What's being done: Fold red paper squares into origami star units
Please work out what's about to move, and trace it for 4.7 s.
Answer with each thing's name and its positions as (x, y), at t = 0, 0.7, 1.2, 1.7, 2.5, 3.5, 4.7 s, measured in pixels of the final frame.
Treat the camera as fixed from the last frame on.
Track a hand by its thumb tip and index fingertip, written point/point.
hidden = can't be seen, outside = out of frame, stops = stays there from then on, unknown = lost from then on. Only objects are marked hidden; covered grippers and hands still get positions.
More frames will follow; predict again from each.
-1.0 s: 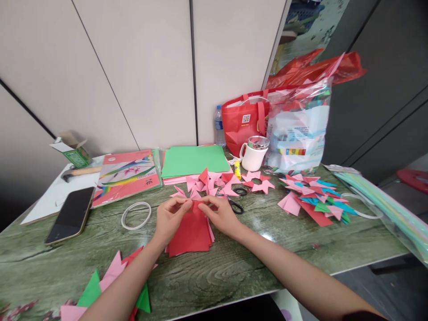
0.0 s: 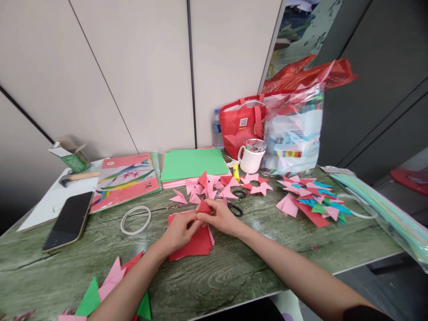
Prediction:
small folded red origami unit: (203, 208) (221, 187) stops
red paper square: (194, 242) (194, 242) (189, 239) (187, 230) (196, 207) (196, 209) (197, 212)
left hand: (203, 221)/(200, 233) (184, 201)/(188, 205) (183, 200)/(184, 199) (173, 197)/(175, 194) (198, 214)/(194, 198) (191, 207)/(188, 196) (191, 208)/(188, 198)
right hand: (197, 215)/(201, 216) (210, 199)/(205, 196) (198, 268)/(184, 228) (194, 241)/(190, 239) (215, 203)/(208, 202) (203, 211)/(203, 201) (203, 211)/(204, 204)

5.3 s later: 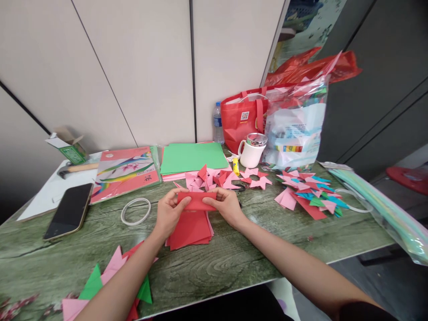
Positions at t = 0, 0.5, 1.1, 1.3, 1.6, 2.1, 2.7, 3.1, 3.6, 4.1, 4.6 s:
left hand: (191, 199)/(188, 192) (193, 200)/(191, 195) (201, 207)/(198, 201) (200, 207)/(198, 202) (195, 201)/(198, 198) (198, 205)/(200, 197) (198, 207)/(202, 200) (196, 205)/(200, 197) (195, 204)/(197, 195) (191, 201)/(193, 192) (196, 204)/(196, 194)
right hand: (203, 200)/(206, 196) (203, 198)/(202, 199) (205, 197)/(203, 200) (204, 197)/(203, 200) (207, 194)/(206, 196) (208, 193)/(207, 195) (206, 196)/(204, 190) (202, 209)/(200, 200) (206, 205)/(202, 196) (205, 202)/(204, 195) (202, 205)/(204, 193)

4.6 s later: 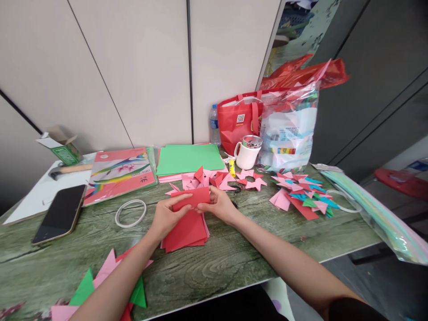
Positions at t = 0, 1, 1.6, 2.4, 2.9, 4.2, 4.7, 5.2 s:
left hand: (191, 206)/(192, 195) (190, 201)/(178, 177) (191, 202)/(189, 190) (188, 201)/(190, 198) (196, 208)/(197, 198) (193, 206)/(193, 197) stops
right hand: (198, 206)/(200, 195) (201, 194)/(192, 196) (199, 199)/(196, 188) (197, 212)/(197, 206) (199, 201)/(202, 190) (198, 202)/(199, 199) stops

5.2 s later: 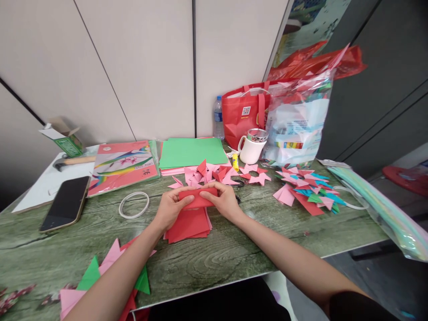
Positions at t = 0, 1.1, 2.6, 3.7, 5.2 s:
left hand: (195, 197)/(195, 189) (195, 197)/(196, 190) (201, 204)/(199, 200) (198, 202)/(204, 196) (189, 193)/(191, 185)

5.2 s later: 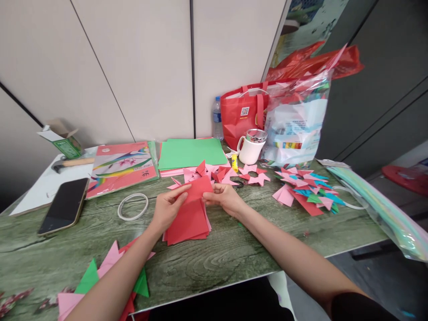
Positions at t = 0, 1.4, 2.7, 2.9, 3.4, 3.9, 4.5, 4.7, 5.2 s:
red paper square: (195, 192) (189, 188) (189, 188) (188, 188) (191, 186) (187, 189) (186, 190) (190, 188) (196, 181)
left hand: (188, 194)/(190, 186) (185, 190)/(183, 177) (190, 197)/(186, 182) (187, 196)/(185, 181) (177, 184)/(173, 173) (179, 186)/(171, 172) (185, 190)/(175, 172) (184, 191)/(169, 169) (194, 205)/(202, 193)
right hand: (205, 195)/(205, 192) (118, 302)/outside (210, 188)/(206, 182) (215, 179)/(212, 172) (205, 185)/(203, 178) (195, 198)/(191, 184) (191, 207)/(191, 180) (202, 187)/(198, 177) (208, 179)/(205, 174)

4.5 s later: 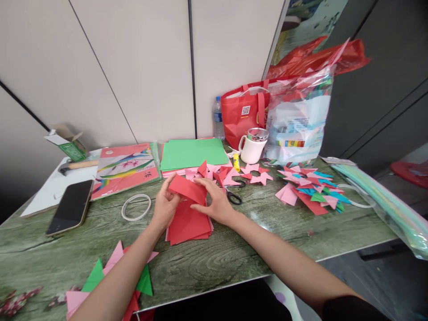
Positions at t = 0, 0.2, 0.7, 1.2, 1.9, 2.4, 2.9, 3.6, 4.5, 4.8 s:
red paper square: (188, 191) (192, 188) (198, 181) stops
left hand: (186, 191)/(177, 172) (186, 191)/(171, 170) (196, 205)/(203, 193) (194, 197)/(167, 168) (193, 196)/(192, 189) (194, 196)/(192, 190) (194, 197)/(192, 192) (193, 196)/(190, 193) (194, 197)/(188, 199) (189, 192)/(186, 180)
right hand: (192, 207)/(192, 181) (203, 188)/(200, 178) (209, 179)/(206, 174) (206, 184)/(201, 178) (197, 198)/(201, 185) (196, 199)/(201, 186) (197, 198)/(204, 179) (197, 200)/(201, 180) (197, 198)/(200, 186) (197, 197)/(200, 187)

